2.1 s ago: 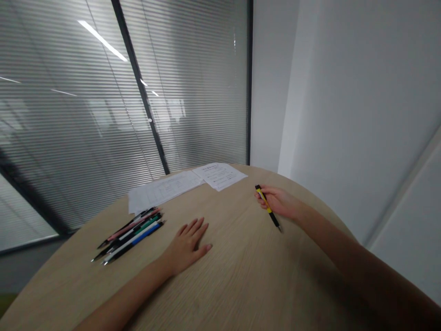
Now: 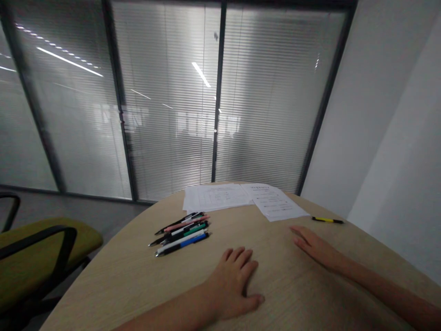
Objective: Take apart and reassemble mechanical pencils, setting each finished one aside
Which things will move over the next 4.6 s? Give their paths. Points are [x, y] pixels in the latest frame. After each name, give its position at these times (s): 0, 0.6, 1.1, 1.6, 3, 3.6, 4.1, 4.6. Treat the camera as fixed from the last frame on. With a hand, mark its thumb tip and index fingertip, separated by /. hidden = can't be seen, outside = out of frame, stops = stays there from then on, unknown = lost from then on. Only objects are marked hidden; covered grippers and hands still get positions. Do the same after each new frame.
blue pen barrel: [185, 244] [201, 240] [214, 236] [256, 248] [281, 252] [286, 256] stops
small metal tip cone: hidden hidden hidden [257, 280] [301, 254] hidden hidden hidden
black rubber grip sleeve: [172, 249] hidden hidden [252, 266] [290, 253] [295, 257] stops
left hand: [262, 308]/[259, 266] [209, 235]/[211, 232] [212, 237]/[215, 237] [244, 221]/[236, 219] [255, 263]/[253, 256] [256, 265]/[261, 261] [257, 261]/[254, 263] [260, 257]/[256, 248]
right hand: [298, 240]/[290, 230] [291, 256]/[282, 246] [291, 255]/[282, 245] [291, 255]/[281, 253] [298, 249]/[295, 248] [299, 247]/[306, 275] [306, 249]/[310, 276] [302, 250]/[307, 272]

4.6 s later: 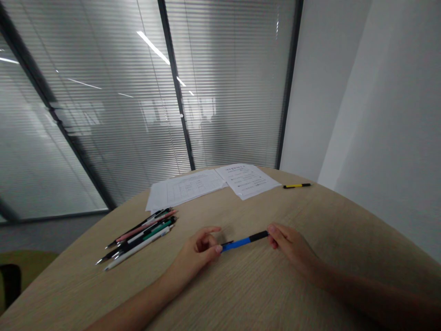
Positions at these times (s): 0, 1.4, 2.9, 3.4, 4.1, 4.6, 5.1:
blue pen barrel: [240, 243] [237, 235] [229, 231] [216, 222] [213, 218] [213, 221] [215, 223]
thin ink refill: hidden hidden [260, 225] [258, 213] [250, 206] [251, 211] [255, 217]
small metal tip cone: hidden hidden [268, 224] [277, 211] [278, 218] [277, 221] hidden
small metal spring: hidden hidden hidden hidden [262, 203] [261, 210] [266, 215]
black rubber grip sleeve: [258, 236] [256, 230] [246, 227] [234, 217] [229, 213] [230, 216] [233, 219]
left hand: [224, 246]/[223, 236] [217, 234]/[221, 243] [210, 226]/[210, 246] [200, 220]/[201, 237] stops
right hand: [267, 226]/[274, 245] [263, 227]/[267, 241] [265, 226]/[263, 224] [277, 213]/[275, 217] [277, 220]/[277, 224] [283, 223]/[276, 222] [276, 217]/[272, 214]

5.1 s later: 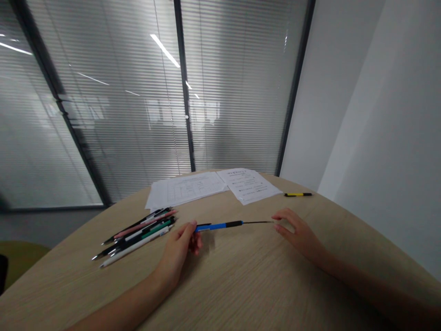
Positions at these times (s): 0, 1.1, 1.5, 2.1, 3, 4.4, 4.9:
blue pen barrel: [216, 226] [224, 235] [242, 265] [243, 266] [243, 266] [239, 243] [223, 216]
thin ink refill: [257, 222] [261, 208] [254, 225] [246, 248] [224, 231] [227, 233] [227, 233]
small metal spring: [267, 222] hidden hidden hidden [268, 232] hidden [271, 247]
black rubber grip sleeve: [234, 223] [241, 237] [262, 268] [262, 268] [262, 268] [263, 239] [272, 218]
left hand: [200, 221]/[200, 238] [208, 228]/[205, 246] [223, 265]/[225, 265] [222, 259]/[225, 262] [208, 240]/[207, 248] [215, 248]/[218, 249] [207, 230]/[206, 233]
right hand: [277, 224]/[273, 221] [281, 216]/[279, 218] [277, 226]/[274, 229] [272, 241]/[268, 243] [273, 232]/[271, 234] [268, 242]/[268, 240] [277, 221]/[276, 218]

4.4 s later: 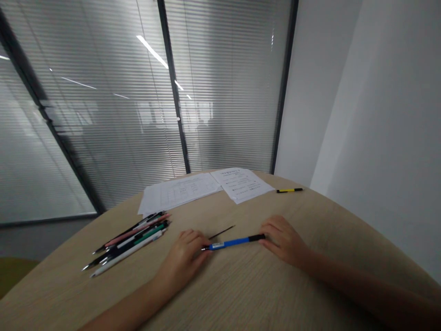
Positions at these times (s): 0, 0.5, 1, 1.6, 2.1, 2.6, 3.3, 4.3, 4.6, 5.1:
blue pen barrel: [233, 243] [216, 217] [218, 220] [217, 221] [218, 221] [218, 221] [225, 229] [233, 248] [218, 232] [206, 232]
small metal spring: hidden [263, 244] [263, 244] [263, 244] [252, 260] [241, 219] [246, 225] stops
black rubber grip sleeve: [256, 237] [265, 215] [262, 226] stops
left hand: [209, 249]/[212, 250] [200, 232]/[199, 235] [203, 234]/[201, 237] [202, 234]/[202, 237] [202, 235]/[202, 238] [202, 235]/[203, 238] [205, 240]/[207, 241] [213, 244]/[212, 244] [202, 226]/[200, 226] [196, 221]/[194, 219]
right hand: [260, 239]/[260, 238] [270, 218]/[268, 215] [267, 224]/[258, 221] [263, 242]/[256, 237] [260, 258]/[256, 264] [248, 221]/[242, 224] [260, 222]/[252, 218] [258, 257]/[252, 257] [261, 255]/[249, 240] [262, 255]/[250, 247]

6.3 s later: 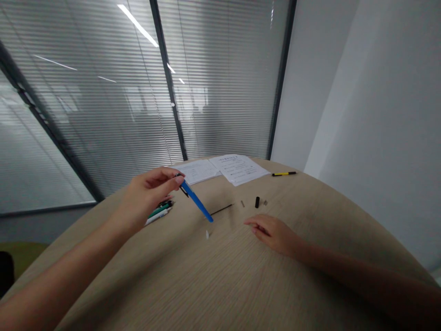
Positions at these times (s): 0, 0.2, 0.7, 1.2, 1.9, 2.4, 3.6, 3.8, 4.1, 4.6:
blue pen barrel: [196, 200] [200, 202] [203, 201] [216, 220] [226, 243] [227, 246] [224, 254] [224, 252] [221, 232] [219, 218]
small white plastic insert: [207, 234] [207, 234] [212, 240] hidden hidden hidden [245, 213] [245, 215] [241, 215] [240, 214]
left hand: [184, 179]/[180, 180] [179, 178]/[178, 181] [181, 180]/[180, 185] [201, 198]/[201, 201] [210, 225]/[209, 227] [200, 247]/[203, 248] [203, 254]/[209, 252] [203, 252]/[208, 254] [202, 233]/[206, 235] [204, 220]/[206, 220]
right hand: [254, 229]/[244, 226] [242, 242]/[231, 236] [214, 241]/[212, 242] [253, 217]/[252, 221] [250, 216]/[248, 218] [247, 215]/[248, 219] [251, 209]/[243, 207] [248, 216]/[246, 215] [246, 217]/[241, 215] [245, 220]/[237, 214]

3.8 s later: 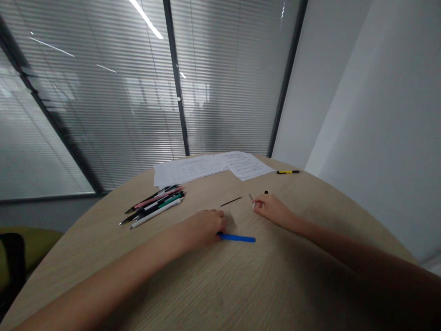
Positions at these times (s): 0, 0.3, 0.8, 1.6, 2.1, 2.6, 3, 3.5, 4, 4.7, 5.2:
blue pen barrel: [236, 237] [232, 219] [229, 208] [232, 209] [235, 210] [234, 200] [215, 190] [209, 185] [215, 189] [221, 202] [221, 204]
thin ink refill: [231, 201] [231, 201] [231, 201] [231, 201] [231, 201] [231, 201] [231, 201] [223, 203] [230, 209] [258, 199] [257, 202]
left hand: [217, 236]/[221, 238] [215, 220]/[218, 222] [215, 209]/[216, 209] [217, 212]/[219, 211] [226, 219]/[227, 217] [227, 211]/[227, 211] [217, 198]/[214, 199] [210, 196]/[207, 197] [212, 198]/[208, 197] [219, 208]/[213, 207] [218, 210]/[212, 207]
right hand: [255, 208]/[253, 206] [254, 208]/[249, 207] [253, 210]/[246, 205] [254, 209]/[250, 205] [258, 208]/[251, 198] [257, 209]/[248, 196] [251, 211]/[243, 209] [233, 197]/[233, 203] [241, 206]/[239, 210] [271, 208]/[266, 208] [270, 208]/[265, 209]

